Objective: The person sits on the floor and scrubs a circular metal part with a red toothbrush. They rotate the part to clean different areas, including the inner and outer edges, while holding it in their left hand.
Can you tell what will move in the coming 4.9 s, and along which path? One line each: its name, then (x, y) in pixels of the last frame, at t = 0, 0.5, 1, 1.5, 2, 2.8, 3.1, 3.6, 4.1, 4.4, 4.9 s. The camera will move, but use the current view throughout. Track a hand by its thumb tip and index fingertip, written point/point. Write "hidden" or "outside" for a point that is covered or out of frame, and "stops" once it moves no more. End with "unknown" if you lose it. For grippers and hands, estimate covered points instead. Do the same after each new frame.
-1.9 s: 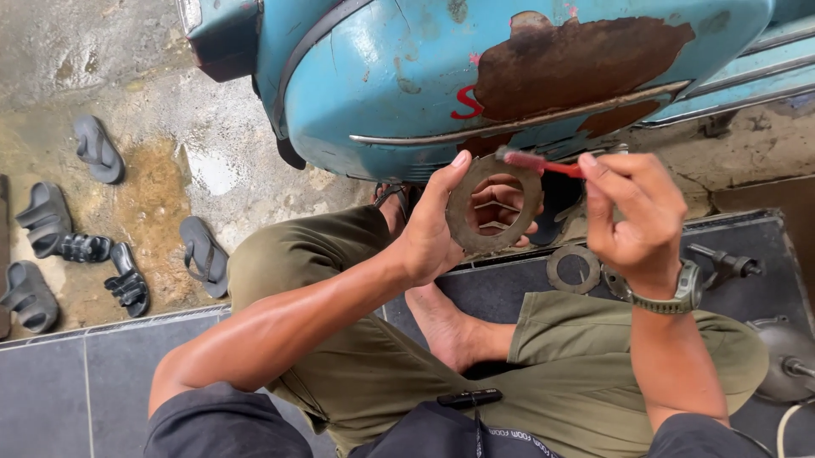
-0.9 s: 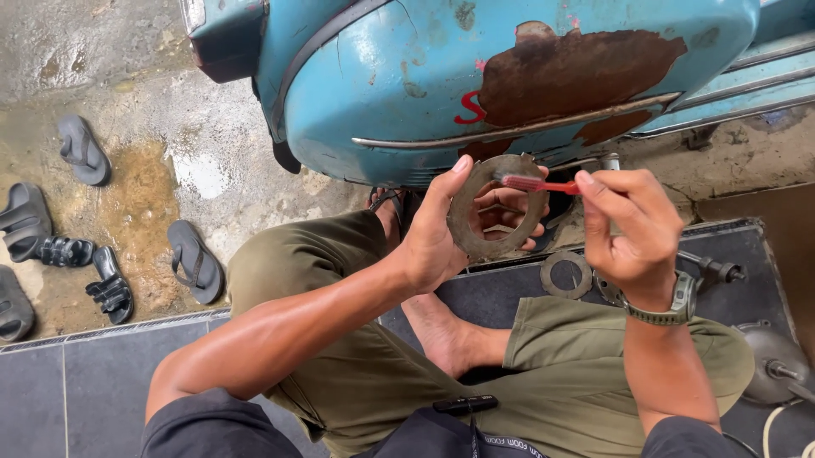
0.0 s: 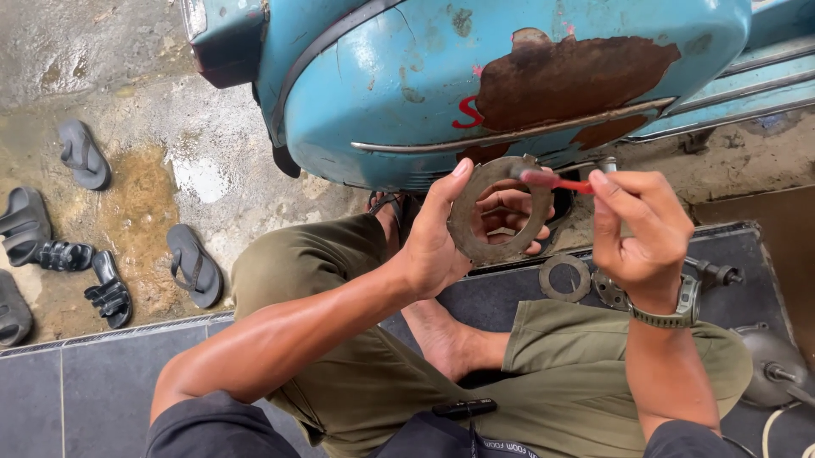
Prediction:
flat metal ring plate: (499, 210) (501, 210) (499, 211) (500, 212) (536, 229) hidden hidden (571, 206) (549, 212) (538, 208) (540, 205)
red toothbrush: (579, 186) (579, 192) (573, 198) (583, 194) (611, 198) hidden hidden (665, 189) (658, 189) (644, 187) (617, 186)
left hand: (462, 163)/(541, 173) (463, 164)/(545, 172) (462, 166)/(545, 173) (462, 166)/(546, 175) (498, 187)/(551, 171) (693, 282)/(661, 248) (668, 279)/(601, 302) (541, 104)/(666, 70) (521, 155)/(593, 188) (504, 156)/(584, 184) (508, 156)/(582, 179)
right hand: (597, 194)/(593, 176) (595, 199)/(592, 182) (591, 206)/(587, 188) (599, 202)/(597, 183) (577, 230)/(581, 202) (609, 205)/(611, 187) (613, 206)/(617, 188) (622, 209)/(626, 193) (596, 211)/(603, 197) (625, 204)/(636, 171) (624, 194)/(632, 182)

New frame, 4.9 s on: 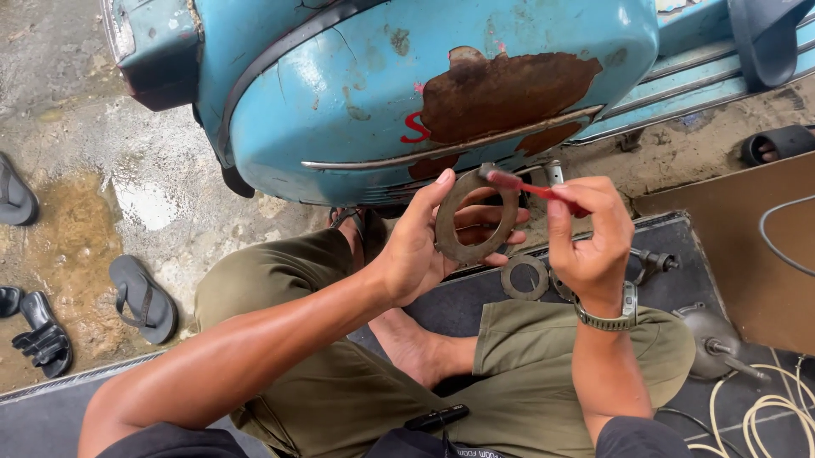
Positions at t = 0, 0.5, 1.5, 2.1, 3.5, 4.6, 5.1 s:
red toothbrush: (545, 192) (531, 202) (558, 195) stops
right hand: (552, 198)/(558, 188) (543, 211)/(547, 203) (566, 202)/(573, 196) (563, 208)/(565, 197) stops

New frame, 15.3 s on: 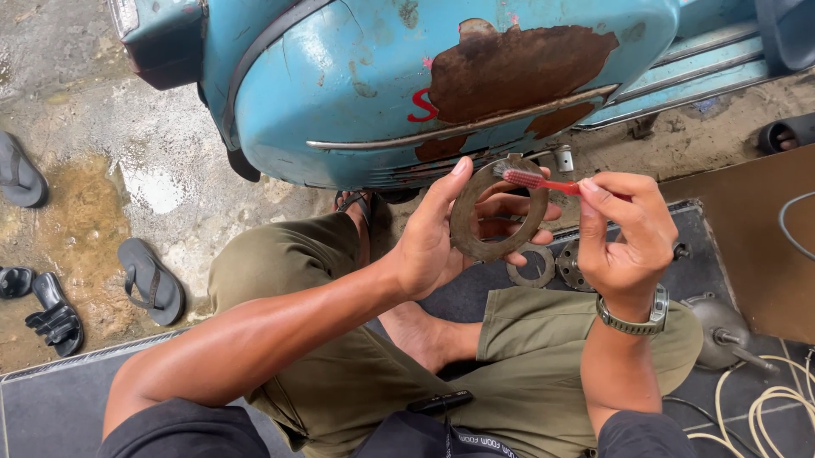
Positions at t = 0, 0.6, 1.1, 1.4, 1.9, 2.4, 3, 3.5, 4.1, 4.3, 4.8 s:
red toothbrush: (568, 188) (578, 183) (565, 190) (568, 189) (574, 188) (582, 180) (584, 181) (563, 195) (562, 195) (580, 183) (559, 196)
right hand: (582, 195)/(583, 188) (592, 190)/(591, 183) (578, 196)/(581, 189) (581, 196)/(582, 189) (587, 195)/(588, 188) (595, 189)/(596, 180) (598, 191)/(599, 182) (579, 202)/(580, 195) (577, 200)/(578, 194) (594, 190)/(593, 184) (576, 202)/(577, 193)

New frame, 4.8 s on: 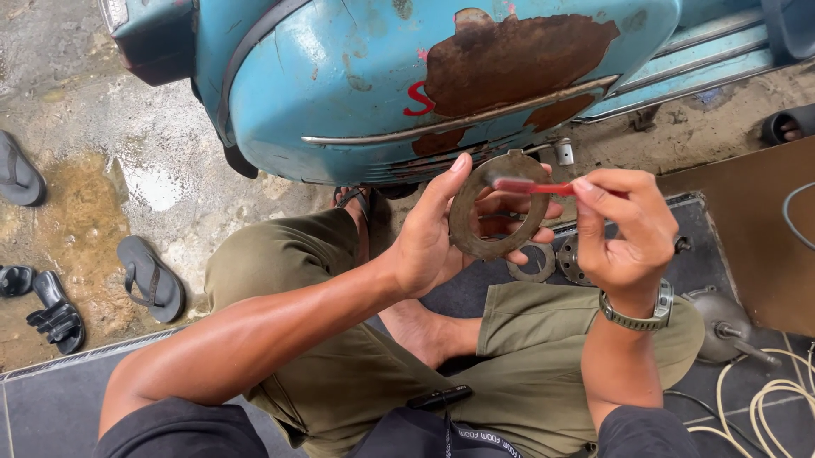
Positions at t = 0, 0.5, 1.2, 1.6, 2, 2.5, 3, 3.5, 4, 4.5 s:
flat metal ring plate: (499, 205) (499, 205) (496, 204) (491, 197) (487, 185) (490, 185) (490, 190) stops
red toothbrush: (560, 190) (579, 180) (566, 186) (569, 174) (560, 169) (563, 171) (556, 177) (568, 173) stops
left hand: (460, 158)/(544, 172) (460, 158)/(541, 173) (456, 157)/(540, 169) (450, 150)/(531, 165) (450, 146)/(523, 159) (454, 146)/(526, 161) (456, 147)/(528, 161) (458, 148)/(529, 167) stops
right hand: (578, 196)/(579, 187) (594, 185)/(594, 180) (581, 192)/(581, 183) (579, 184)/(581, 175) (574, 180)/(575, 167) (578, 179)/(578, 169) (571, 185)/(572, 174) (582, 179)/(584, 168) (586, 178)/(587, 169) (584, 186)/(584, 173)

